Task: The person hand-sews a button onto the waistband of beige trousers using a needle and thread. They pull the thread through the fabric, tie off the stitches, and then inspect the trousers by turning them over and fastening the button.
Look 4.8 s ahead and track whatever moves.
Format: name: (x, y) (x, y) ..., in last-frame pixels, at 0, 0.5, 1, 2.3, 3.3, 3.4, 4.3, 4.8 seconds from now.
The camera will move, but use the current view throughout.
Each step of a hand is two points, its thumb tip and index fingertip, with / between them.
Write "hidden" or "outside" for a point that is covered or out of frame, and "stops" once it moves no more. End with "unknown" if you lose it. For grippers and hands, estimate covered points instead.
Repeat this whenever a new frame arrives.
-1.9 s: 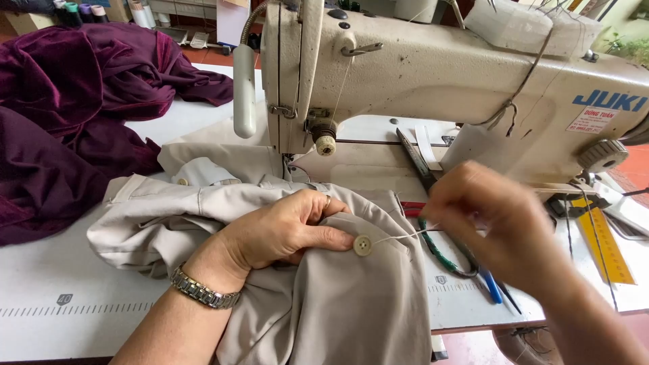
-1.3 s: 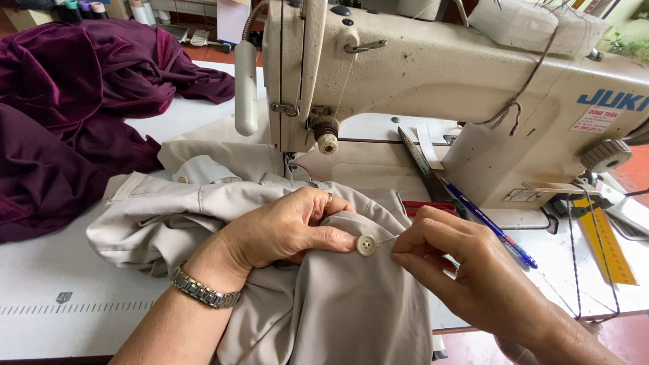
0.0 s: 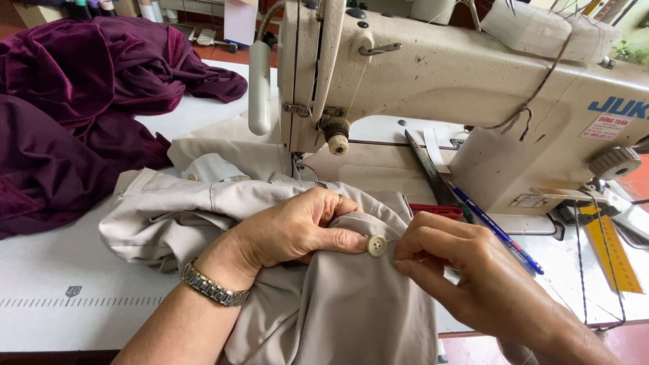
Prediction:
sewing needle with thread: (391, 260) (351, 256) (376, 231) (373, 208) (365, 217) (365, 216) (417, 220) (382, 260)
left hand: (370, 246)/(379, 245) (367, 241)/(352, 248) (368, 247)/(369, 247) (366, 258)/(358, 252) (376, 255)/(357, 256) (370, 264)/(360, 264) (366, 256)/(365, 248) (364, 249)/(352, 248)
right hand: (395, 260)/(403, 269) (362, 274)/(333, 250) (381, 233)/(382, 234) (376, 200)/(387, 208) (364, 196)/(369, 209) (375, 174)/(380, 188) (442, 205)/(435, 199) (386, 265)/(386, 270)

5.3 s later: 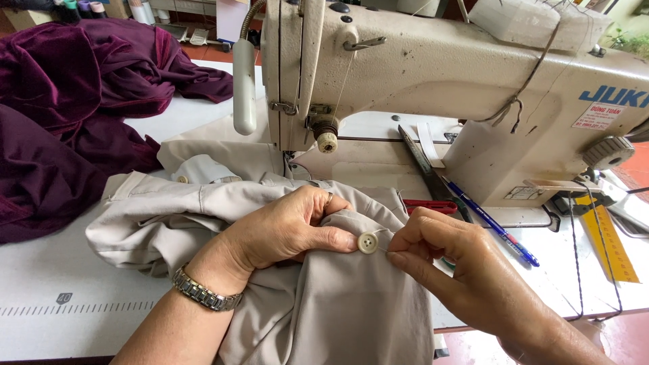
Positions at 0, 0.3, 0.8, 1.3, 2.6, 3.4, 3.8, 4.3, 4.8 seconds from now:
sewing needle with thread: (385, 252) (380, 251) (386, 255) (387, 265) (362, 229) (379, 176) (391, 142) (426, 189) (377, 254)
right hand: (391, 253)/(398, 265) (386, 252)/(392, 265) (390, 256)/(400, 272) (392, 272)/(404, 274) (363, 230)/(365, 230) (344, 237)/(344, 243) (390, 139)/(393, 160) (452, 171)/(449, 165) (382, 255)/(384, 260)

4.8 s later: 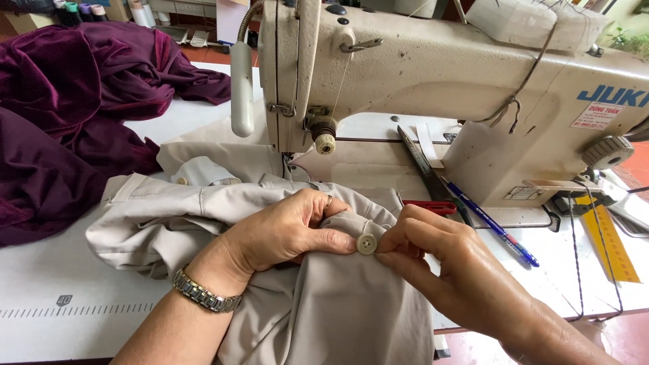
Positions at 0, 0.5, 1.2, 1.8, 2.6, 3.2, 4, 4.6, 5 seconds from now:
sewing needle with thread: (376, 253) (387, 252) (376, 251) (390, 257) (336, 234) (361, 233) (477, 168) (393, 239) (375, 210)
left hand: (357, 247)/(354, 244) (359, 245)/(359, 243) (358, 242)/(354, 245) (358, 239)/(348, 241) (360, 247)/(365, 240) (362, 247)/(348, 249) (358, 244)/(337, 242) (376, 256)/(375, 253) (374, 212)/(368, 220)
right hand: (381, 255)/(383, 259) (394, 252)/(401, 264) (380, 255)/(389, 269) (398, 264)/(402, 269) (335, 230)/(339, 233) (364, 237)/(369, 238) (503, 96)/(486, 98) (464, 131)/(453, 142) (441, 219)/(413, 202)

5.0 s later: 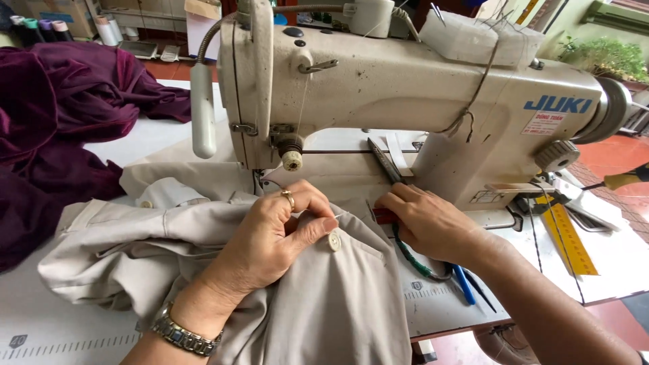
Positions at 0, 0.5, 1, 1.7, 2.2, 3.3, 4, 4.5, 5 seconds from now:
beige trousers: (274, 289) (266, 292) (263, 294) (264, 297) (265, 299) (265, 295) (252, 280) (290, 218) (269, 232)
sewing needle with thread: (337, 219) (330, 225) (330, 224) (332, 228) (332, 232) (339, 224) (419, 151) (457, 78) (542, 4)
red thread snips: (387, 215) (417, 204) (357, 227) (347, 240) (347, 242) (440, 212) stops
left hand: (336, 221)/(331, 229) (330, 218)/(328, 225) (329, 219)/(328, 223) (330, 223)/(328, 229) (332, 221)/(333, 230) (339, 225)/(335, 230) (340, 243)/(330, 252) (343, 249)/(340, 248) unknown
right hand: (407, 223)/(381, 208) (408, 211)/(398, 201) (358, 224)/(342, 237) (348, 239)/(336, 249) (343, 238)/(330, 253) (346, 234)/(334, 200) (430, 149)/(430, 155) (532, 28)/(540, 45) outside

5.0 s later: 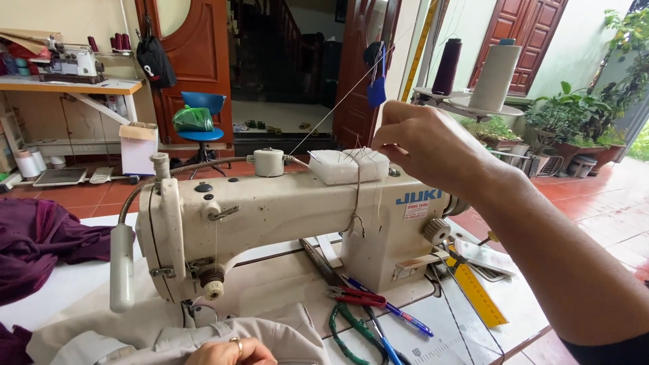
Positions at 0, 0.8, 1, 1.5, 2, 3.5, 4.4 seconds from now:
sewing needle with thread: (373, 150) (359, 155) (359, 155) (359, 155) (359, 155) hidden hidden
right hand: (378, 152)/(373, 151) (306, 299)/(308, 300) (278, 356)/(268, 330) outside/(245, 359) outside/(259, 328) outside/(293, 358) outside

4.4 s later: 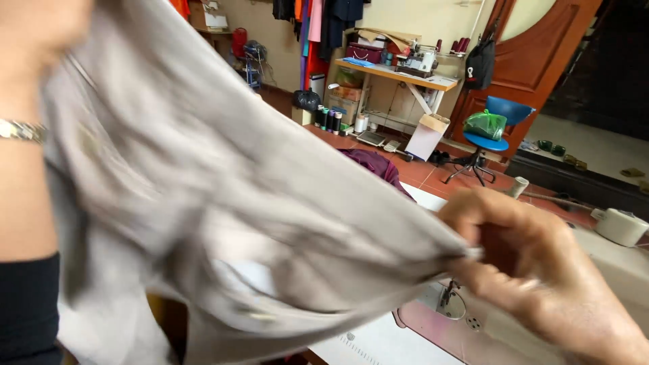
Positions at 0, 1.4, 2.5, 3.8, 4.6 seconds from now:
beige trousers: (223, 223) (350, 318) (401, 342) (398, 317) (398, 317)
left hand: (86, 49)/(99, 50) (254, 140)/(245, 97) (380, 263)/(402, 264) (466, 363)/(456, 340) (453, 363)/(461, 362)

